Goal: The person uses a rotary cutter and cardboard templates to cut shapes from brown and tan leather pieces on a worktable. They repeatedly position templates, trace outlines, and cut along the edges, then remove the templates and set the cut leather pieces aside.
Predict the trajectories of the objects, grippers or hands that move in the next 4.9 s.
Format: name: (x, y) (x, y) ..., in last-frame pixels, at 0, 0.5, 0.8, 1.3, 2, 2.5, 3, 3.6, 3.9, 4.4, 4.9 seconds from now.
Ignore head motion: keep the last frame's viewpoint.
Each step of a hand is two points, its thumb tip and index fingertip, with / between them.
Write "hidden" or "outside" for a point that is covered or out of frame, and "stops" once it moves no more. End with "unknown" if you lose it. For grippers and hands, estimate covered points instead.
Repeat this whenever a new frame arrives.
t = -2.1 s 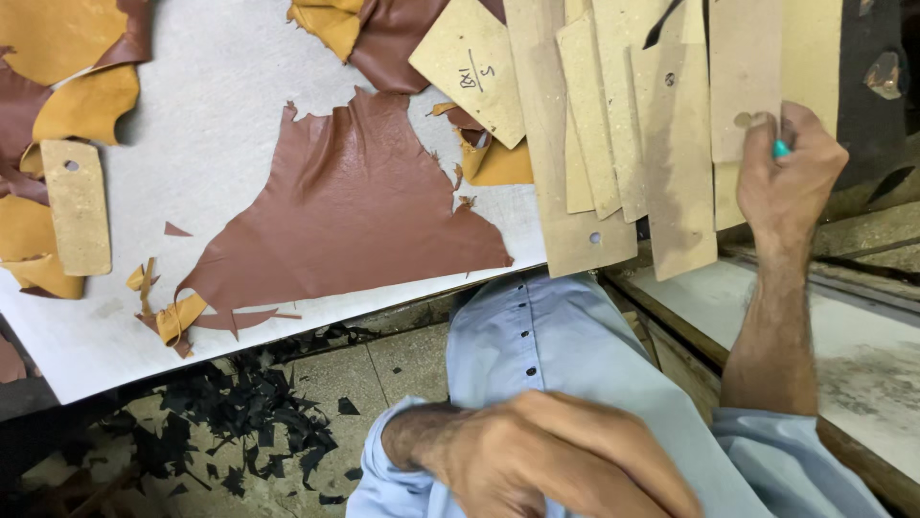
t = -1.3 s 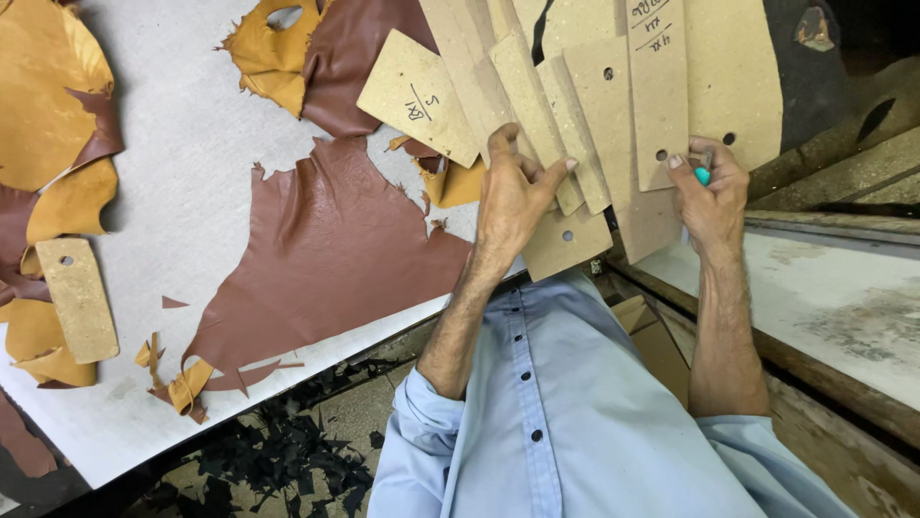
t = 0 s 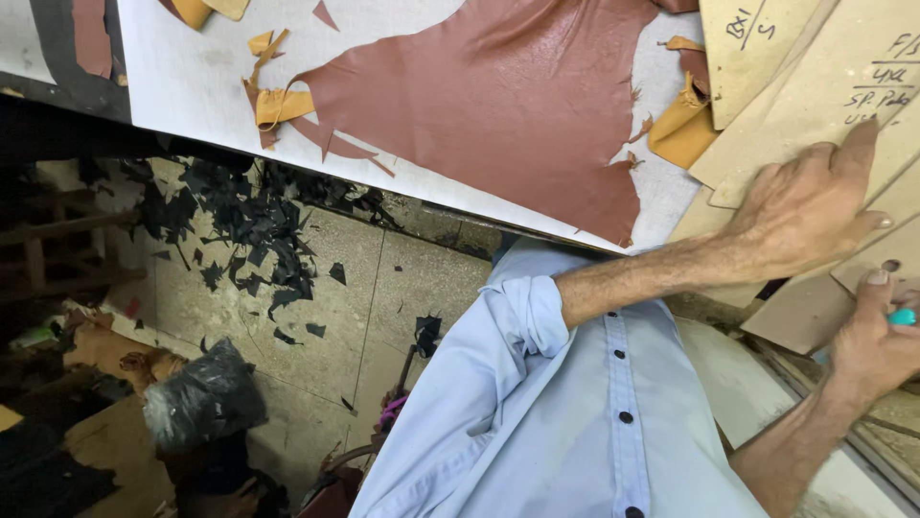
teal-handled cutting knife: (903, 317) (852, 347) (861, 347) (608, 200) (533, 223) (546, 231) (583, 228) (847, 290) (774, 254) (777, 242) (582, 176)
long narrow labelled cardboard template: (884, 259) (879, 277) (912, 298) (465, 146) (419, 144) (422, 150) (431, 146) outside outside hidden hidden
wide cardboard template marked SP USA 3XL: (898, 199) (860, 178) (822, 107) (715, 123) (715, 123) (715, 123) (715, 123) (715, 123) (809, 81) (640, 79) (442, 105)
wide cardboard template marked F/S 4XL: (841, 94) (815, 106) hidden hidden hidden hidden hidden hidden hidden hidden hidden
left hand: (882, 219)/(864, 124) (815, 190)/(820, 161) (780, 158)/(770, 119) (393, 193)/(395, 184) (310, 132)/(301, 113) (313, 130)/(301, 115) (315, 130)/(290, 94) (661, 115)/(661, 64) (784, 5)/outside (564, 112)/(560, 81) (334, 125)/(318, 86)
right hand: (871, 295)/(871, 307) (876, 302)/(882, 316) outside/(904, 368) (578, 190)/(578, 171) (515, 205)/(541, 180) (526, 214)/(543, 194) (544, 204)/(572, 193) (892, 247)/(873, 252) (753, 232)/(769, 227) (730, 205)/(763, 191) (552, 161)/(565, 148)

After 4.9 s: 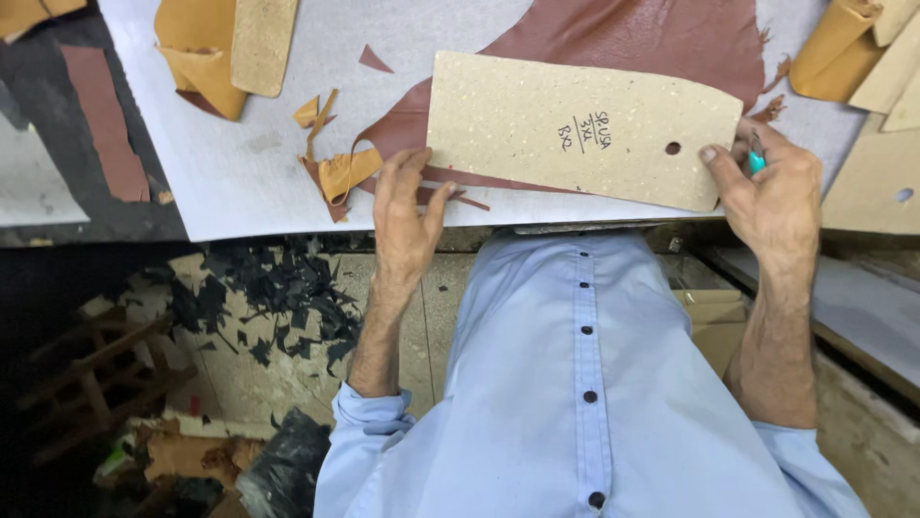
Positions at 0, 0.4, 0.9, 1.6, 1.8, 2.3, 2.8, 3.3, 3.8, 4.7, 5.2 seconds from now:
teal-handled cutting knife: (755, 158) (686, 211) (727, 216) (747, 216) (732, 216) (675, 206) (680, 212) (698, 217) (696, 211) (588, 87) (444, 59)
wide cardboard template marked SP USA 3XL: (582, 131) (539, 125) (574, 128) (571, 126) (575, 124) (565, 122) (553, 121) (556, 120) (558, 117) (548, 111) (548, 111)
left hand: (450, 186)/(428, 152) (418, 184)/(401, 157) (438, 182)/(432, 169) (427, 174)/(420, 162) (411, 111)/(407, 101) (396, 75)/(393, 78) (405, 115)/(424, 75) (423, 175)/(418, 77) (423, 175)/(413, 77) (572, 178)/(539, 102) (568, 170)/(544, 116)
right hand: (711, 152)/(719, 133) (671, 185)/(683, 168) (697, 194)/(708, 175) (723, 192)/(734, 177) (707, 191)/(718, 170) (652, 186)/(669, 164) (662, 191)/(682, 171) (681, 188)/(691, 177) (682, 184)/(692, 173) (602, 100)/(599, 86) (473, 75)/(453, 54)

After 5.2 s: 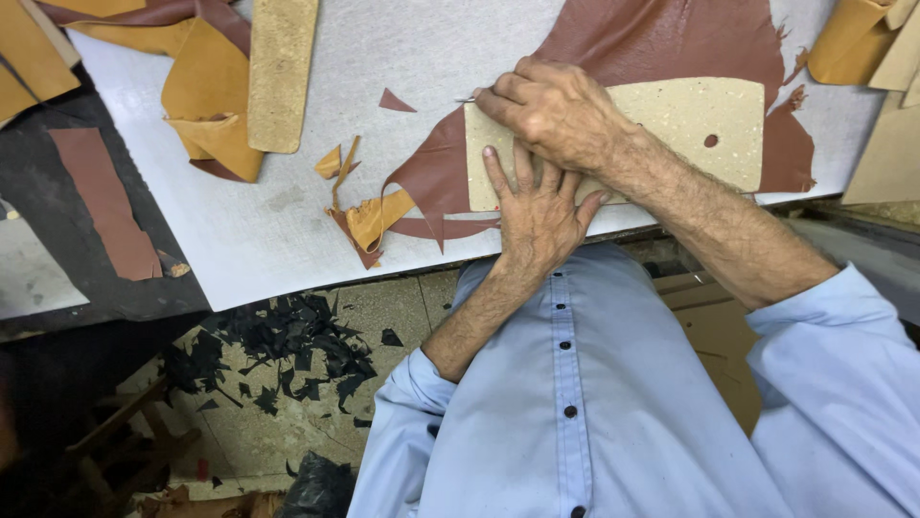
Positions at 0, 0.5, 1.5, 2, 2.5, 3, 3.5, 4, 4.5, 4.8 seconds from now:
teal-handled cutting knife: (471, 99) (626, 88) (740, 97) (804, 276) (490, 205) (501, 255) (511, 299) (676, 297) (763, 202) (821, 196)
left hand: (606, 195)/(575, 143) (583, 201)/(549, 143) (610, 193)/(681, 139) (604, 193)/(682, 141) (558, 108)/(619, 97) (517, 122)/(597, 105) (516, 125)/(591, 107) (505, 126)/(569, 101) (626, 176)/(692, 151) (622, 179)/(698, 158)
right hand: (503, 112)/(481, 94) (657, 104)/(636, 81) (751, 128)/(755, 105) (775, 288)/(794, 275) (490, 218)/(494, 194) (430, 158)/(434, 156) (501, 296)/(513, 278) (671, 297)/(686, 285) (690, 208)/(678, 199) (732, 198)/(725, 187)

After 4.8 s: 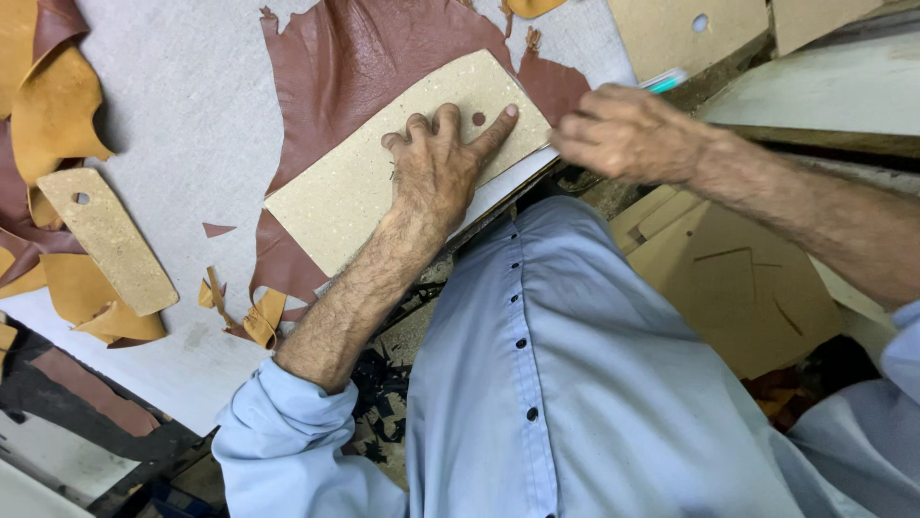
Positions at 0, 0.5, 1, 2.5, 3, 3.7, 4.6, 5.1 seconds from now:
teal-handled cutting knife: (644, 91) (572, 163) (567, 143) (570, 158) (581, 145) (543, 35) (486, 62) (501, 74)
wide cardboard template marked SP USA 3XL: (410, 161) (410, 161) (410, 161) (271, 283) (49, 470) (56, 355) stops
large ragged brown leather piece: (367, 60) (367, 60) (367, 60) (367, 60) (367, 60) (390, 52) (395, 133) (384, 148)
cut leather panel with tan back: hidden hidden hidden (429, 203) outside (49, 351) stops
curved brown leather offcut: hidden (281, 250) (310, 240) (204, 293) stops
left hand: (467, 168)/(514, 117) (353, 245)/(298, 221) (304, 262)/(295, 269) (204, 348)/(171, 324) (18, 477)/(6, 476) (316, 96)/(263, 83) (401, 174)/(346, 151) (551, 145)/(473, 55)
right hand: (568, 134)/(554, 129) (534, 156)/(549, 108) (531, 156)/(548, 104) (533, 155)/(548, 99) (554, 130)/(565, 84) (519, 28)/(541, 12) (455, 79)/(477, 51) (465, 60)/(471, 52)

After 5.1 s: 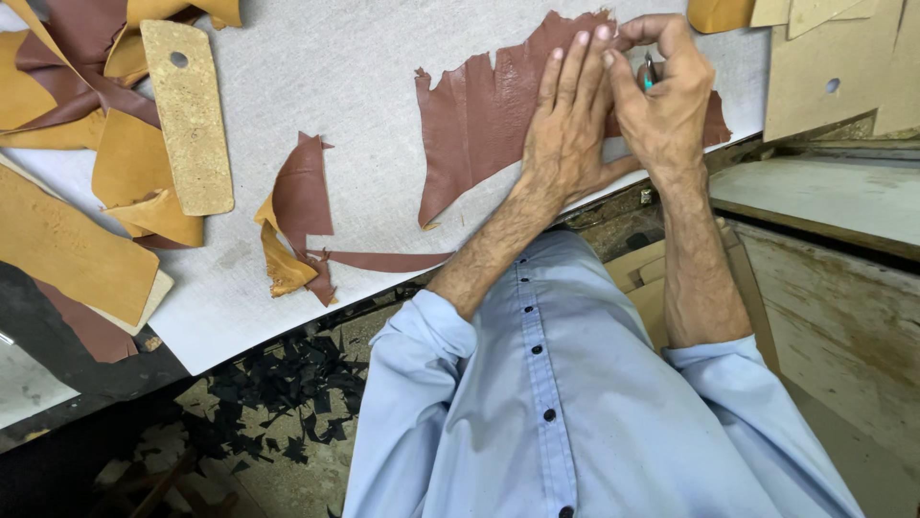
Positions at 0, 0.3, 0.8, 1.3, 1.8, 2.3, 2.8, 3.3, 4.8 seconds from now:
teal-handled cutting knife: (648, 75) (630, 144) (674, 175) (758, 124) (856, 65) (848, 31) (914, 44) (638, 187) (571, 73)
small cardboard template marked BX1 S: hidden hidden hidden outside outside outside (598, 18) (524, 153) (499, 94)
large ragged brown leather piece: (506, 112) (520, 105) (532, 78) stops
left hand: (650, 159)/(602, 55) (550, 185)/(488, 96) (497, 216)/(430, 138) (493, 248)/(448, 176) (748, 84)/outside outside unknown
right hand: (618, 52)/(627, 45) (575, 112)/(584, 70) (574, 136)/(620, 72) (628, 198)/(663, 165) (826, 47)/(878, 8) (785, 39)/outside (839, 39)/outside (587, 176)/(596, 140) (583, 87)/(575, 61)

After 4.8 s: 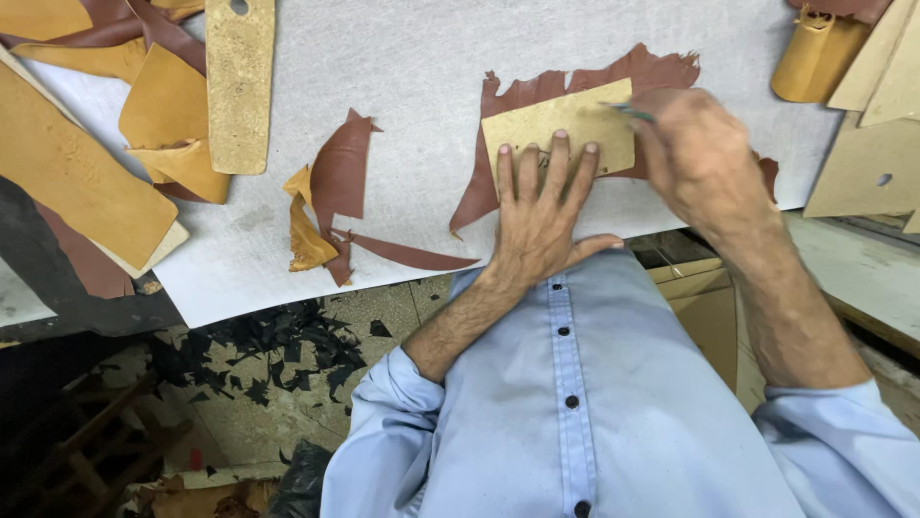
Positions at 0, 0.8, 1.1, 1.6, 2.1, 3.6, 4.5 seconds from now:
teal-handled cutting knife: (632, 112) (797, 66) (633, 98) (653, 245) hidden (681, 237) (633, 397)
small cardboard template marked BX1 S: (558, 141) (558, 141) (558, 141) (558, 141) (558, 141) (619, 190) (730, 390)
left hand: (616, 247)/(587, 158) (611, 265)/(597, 161) (563, 178)/(592, 119) (555, 162)/(601, 115) (567, 127)/(609, 101) (542, 250)/(569, 180) (426, 111)/(392, 51)
right hand: (640, 129)/(640, 103) (708, 96)/(699, 70) (630, 122)/(641, 97) (640, 238)/(648, 217) (493, 182)/(490, 184) (640, 211)/(667, 176) (674, 383)/(666, 387)

